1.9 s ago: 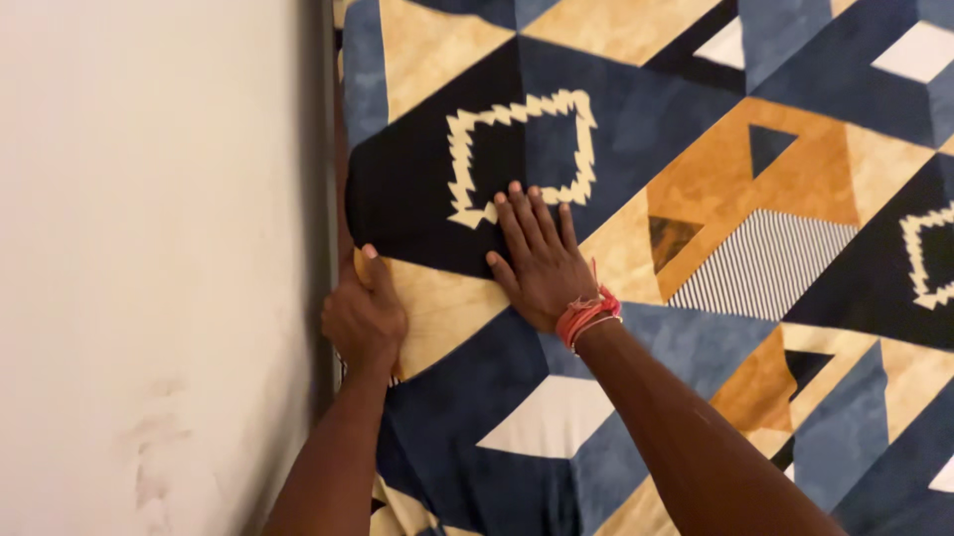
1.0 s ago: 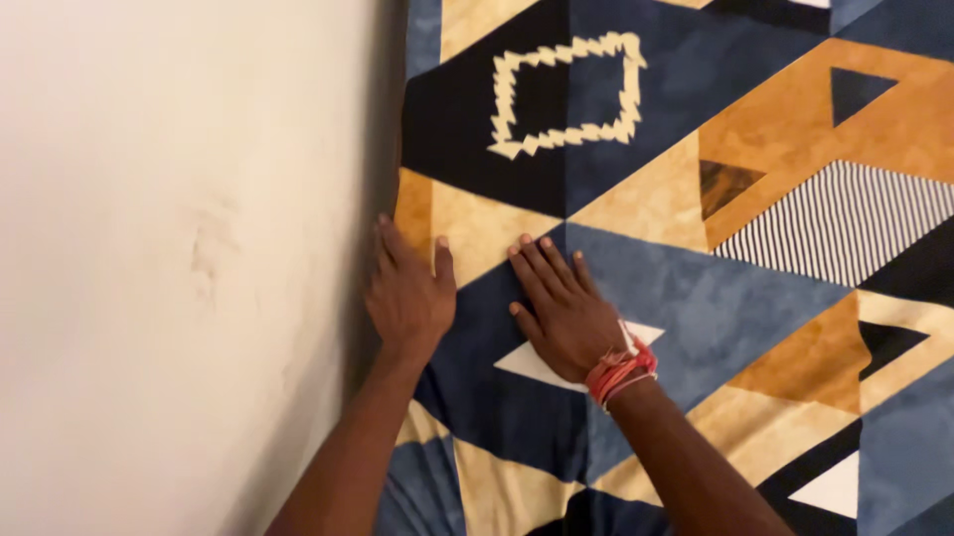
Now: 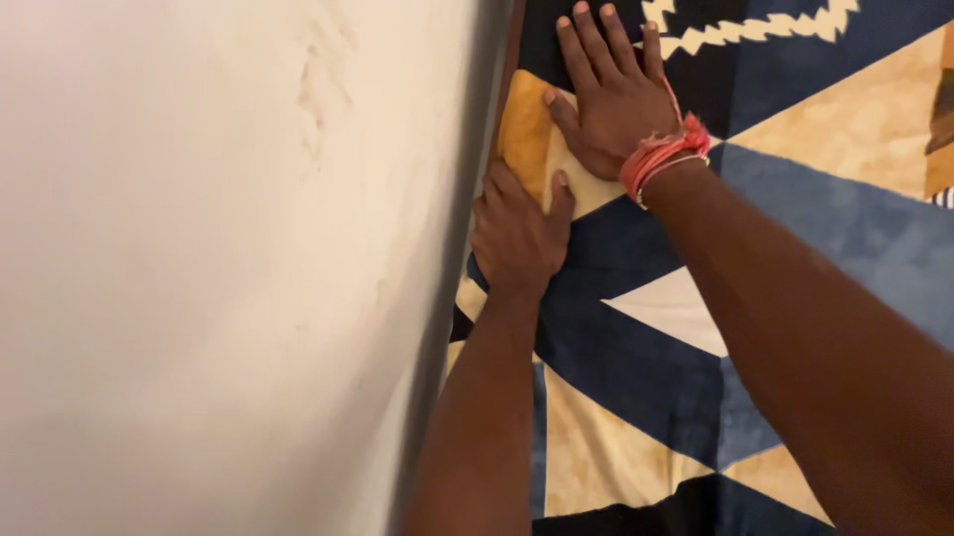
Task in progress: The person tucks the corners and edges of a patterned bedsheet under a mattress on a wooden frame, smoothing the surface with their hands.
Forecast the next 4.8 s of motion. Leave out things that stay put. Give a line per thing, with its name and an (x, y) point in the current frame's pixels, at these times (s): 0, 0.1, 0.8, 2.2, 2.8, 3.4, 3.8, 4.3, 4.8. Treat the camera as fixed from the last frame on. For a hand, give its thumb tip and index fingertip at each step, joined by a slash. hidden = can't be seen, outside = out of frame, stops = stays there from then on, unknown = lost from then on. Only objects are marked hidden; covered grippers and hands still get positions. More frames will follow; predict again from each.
geometric patterned bedsheet: (730, 268) (735, 245) (737, 260) outside outside outside outside outside outside
left hand: (564, 179)/(498, 161) (566, 176)/(501, 161) (527, 227)/(467, 195) outside outside outside outside outside outside
right hand: (548, 96)/(567, 17) (533, 126)/(541, 39) (508, 159)/(505, 81) outside outside outside outside outside outside

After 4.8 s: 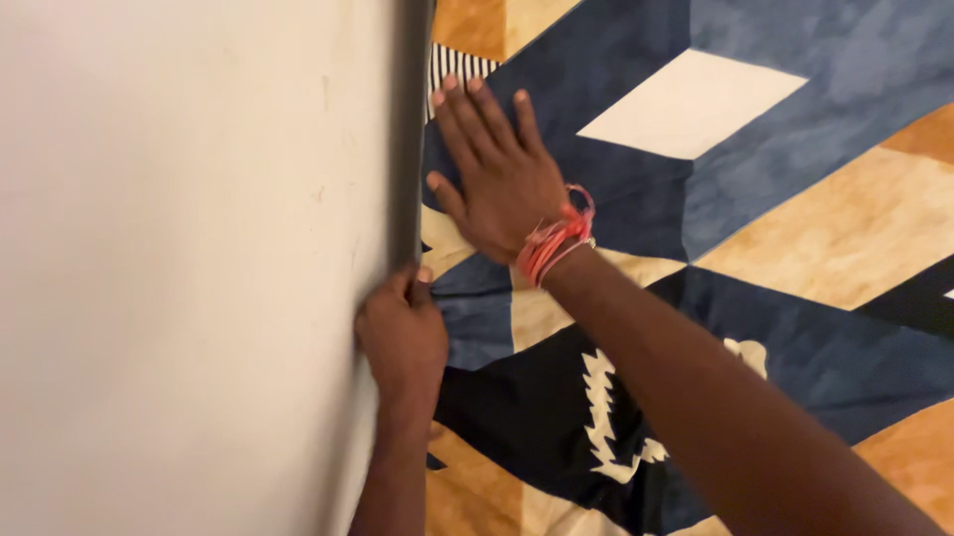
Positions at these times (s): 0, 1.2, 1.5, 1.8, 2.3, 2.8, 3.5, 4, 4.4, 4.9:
geometric patterned bedsheet: (693, 246) (762, 278) (766, 307) (743, 338) (758, 352) (715, 370) (728, 372) (716, 374) (721, 325) (716, 330)
left hand: (416, 266)/(398, 250) (554, 128)/(526, 48) (534, 164)/(511, 95) (523, 239)/(489, 176) (510, 310)/(472, 246) (441, 366)/(436, 366) (427, 390)/(428, 395) (434, 310)/(417, 270) (419, 185)/(437, 192) (416, 202)/(433, 205)
right hand: (431, 178)/(441, 92) (591, 190)/(622, 111) (543, 284)/(547, 203) (735, 174)/(787, 102) (569, 308)/(579, 235) (532, 366)/(533, 362) (516, 263)/(517, 195) (417, 372)/(402, 298) (414, 368)/(422, 312) (443, 356)/(422, 315)

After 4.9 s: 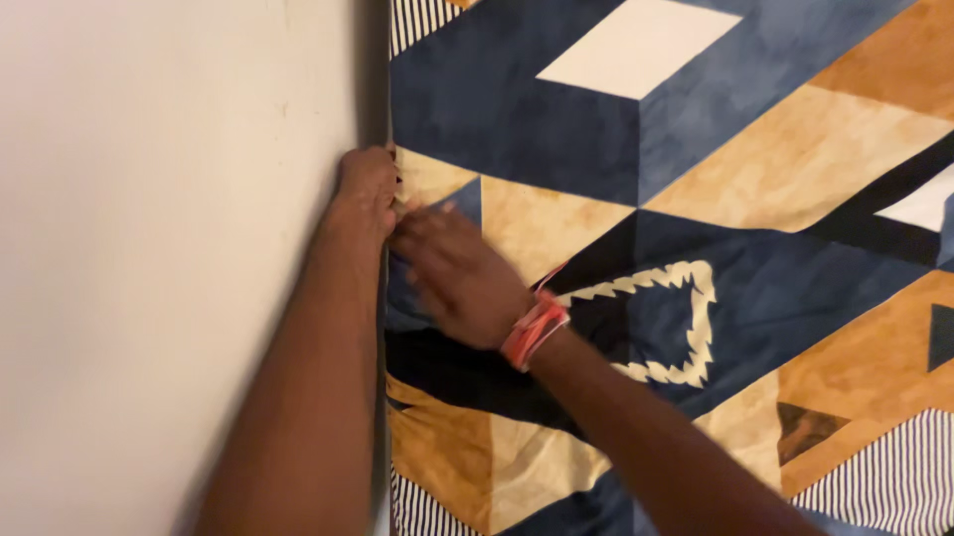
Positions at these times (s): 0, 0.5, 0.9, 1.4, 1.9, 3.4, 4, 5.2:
geometric patterned bedsheet: (671, 253) (676, 277) (701, 294) (750, 291) (741, 315) (726, 444) (704, 454) (733, 412)
left hand: (387, 157)/(405, 160) (459, 146)/(432, 89) (482, 170)/(452, 105) (532, 225)/(501, 160) (516, 295)/(485, 235) (523, 389)/(532, 340) stops
right hand: (415, 279)/(394, 240) (411, 287)/(406, 227) (497, 331)/(476, 285) (629, 227)/(663, 161) (627, 288)/(662, 222) (573, 404)/(593, 344) (533, 434)/(543, 376) (524, 441)/(537, 386)

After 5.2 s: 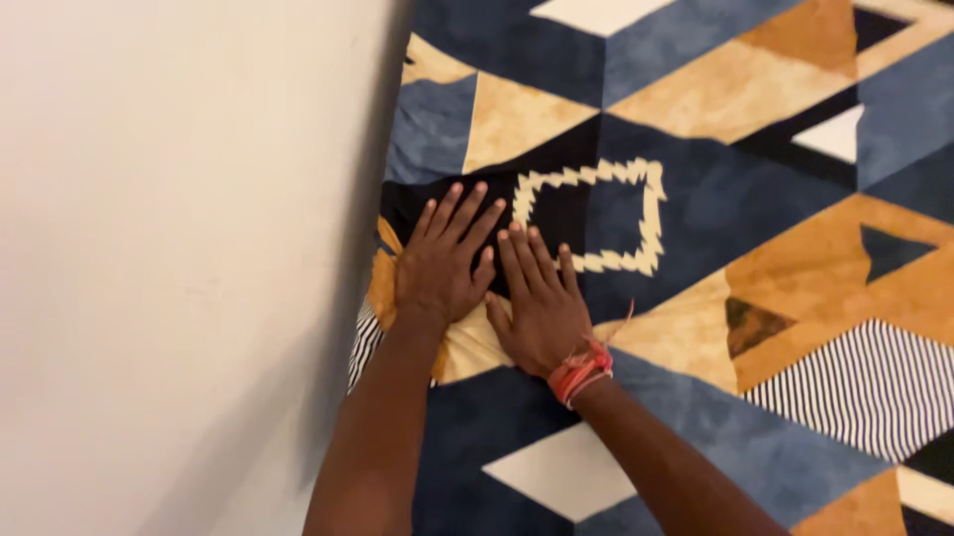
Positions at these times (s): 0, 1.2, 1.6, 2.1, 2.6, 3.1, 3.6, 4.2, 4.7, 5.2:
geometric patterned bedsheet: (671, 261) (853, 33) outside outside outside (895, 257) (887, 287) (850, 304) (806, 311) (719, 327)
left hand: (489, 250)/(499, 199) (448, 296)/(448, 258) (444, 320)/(440, 272) (450, 347)/(454, 327) (434, 386)/(430, 346) (420, 394)/(427, 383) (372, 368)/(369, 348) (350, 366)/(359, 353) (361, 373)/(352, 369) (348, 368)/(349, 370)
right hand: (480, 299)/(497, 233) (480, 304)/(480, 256) (459, 322)/(467, 268) (448, 374)/(451, 355) (441, 417)/(440, 386) (442, 414)/(445, 413) (455, 422)/(460, 378) (458, 429)/(455, 389) (431, 448)/(418, 404) (390, 490)/(389, 426)

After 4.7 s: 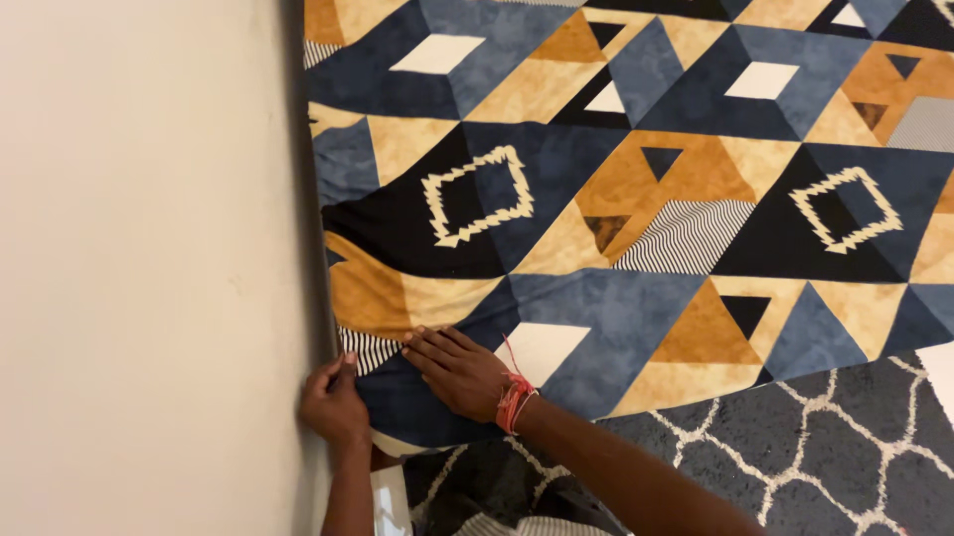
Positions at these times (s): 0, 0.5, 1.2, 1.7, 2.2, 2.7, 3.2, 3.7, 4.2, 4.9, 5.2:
geometric patterned bedsheet: (619, 194) (579, 222) (572, 231) (579, 227) (582, 225) (584, 231) (586, 207) (587, 206) (598, 200) (610, 185) (616, 174)
left hand: (353, 359)/(344, 362) (340, 364)/(340, 370) (363, 426)/(364, 421) (378, 452)/(372, 448) (376, 448)/(375, 445) (375, 423)/(373, 431) (372, 414)/(365, 420) (374, 440)/(380, 446) (379, 447)/(378, 448) (372, 448)/(368, 448) (381, 443)/(375, 438)
right hand: (428, 379)/(408, 348) (409, 417)/(392, 372) (399, 453)/(402, 444) (413, 475)/(406, 458) (414, 495)/(407, 474) (449, 474)/(447, 460) (452, 485)/(447, 469) (455, 488)/(449, 473) (463, 497)/(453, 480) (472, 484)/(456, 464) (479, 462)/(457, 444)

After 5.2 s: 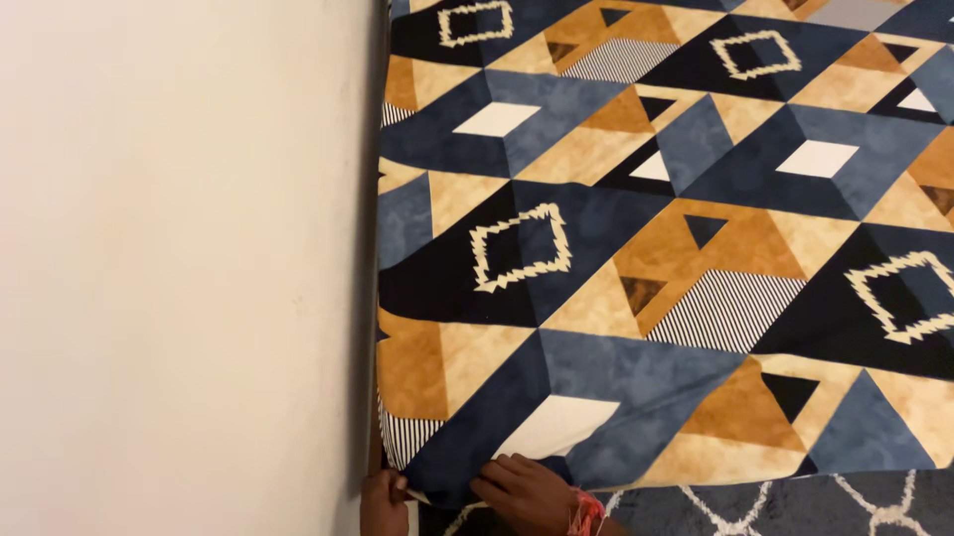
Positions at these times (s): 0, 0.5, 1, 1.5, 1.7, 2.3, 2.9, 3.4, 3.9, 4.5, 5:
geometric patterned bedsheet: (656, 238) (673, 250) (679, 277) (611, 385) (619, 395) (609, 386) (606, 368) (609, 381) (618, 387) (636, 411) (639, 387)
left hand: (403, 475)/(397, 470) (399, 476)/(390, 477) (419, 487)/(421, 473) (470, 501)/(465, 493) (466, 501)/(470, 487) (478, 483)/(473, 477) (428, 487)/(420, 463) (433, 478)/(423, 484) (439, 501)/(419, 467) (476, 505)/(470, 463) (530, 498)/(525, 473)
right hand: (492, 508)/(472, 485) (533, 521)/(512, 497) (519, 505)/(515, 491) (532, 517)/(512, 491) (529, 507)/(508, 490) (506, 510)/(486, 479) (493, 492)/(487, 456) (489, 506)/(487, 472) (471, 505)/(466, 461) (548, 524)/(544, 490) (539, 483)/(537, 457)

